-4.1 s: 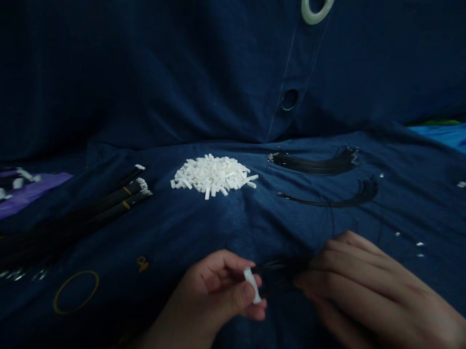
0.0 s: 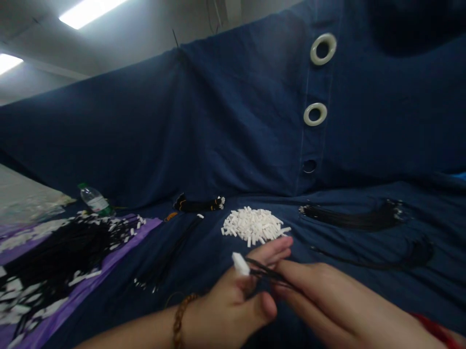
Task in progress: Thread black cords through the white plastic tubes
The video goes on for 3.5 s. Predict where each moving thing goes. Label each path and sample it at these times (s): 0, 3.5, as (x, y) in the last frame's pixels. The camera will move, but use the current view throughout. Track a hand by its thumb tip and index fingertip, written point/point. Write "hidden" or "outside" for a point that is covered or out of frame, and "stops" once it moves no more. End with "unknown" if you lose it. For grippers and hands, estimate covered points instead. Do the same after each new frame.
left hand: (281, 306)/(289, 250) (237, 266)/(234, 265)
right hand: (289, 287)/(275, 296) (287, 300)/(283, 308)

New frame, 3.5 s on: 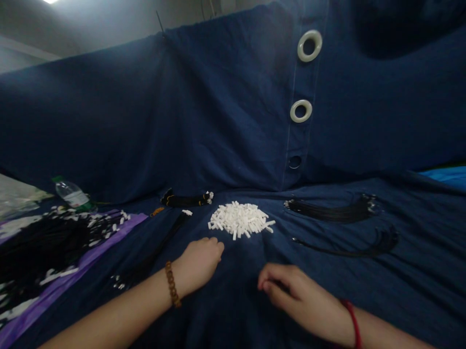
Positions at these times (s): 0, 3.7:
left hand: (222, 257)/(220, 257) (243, 236)/(239, 229)
right hand: (266, 287)/(263, 295) (302, 237)/(305, 240)

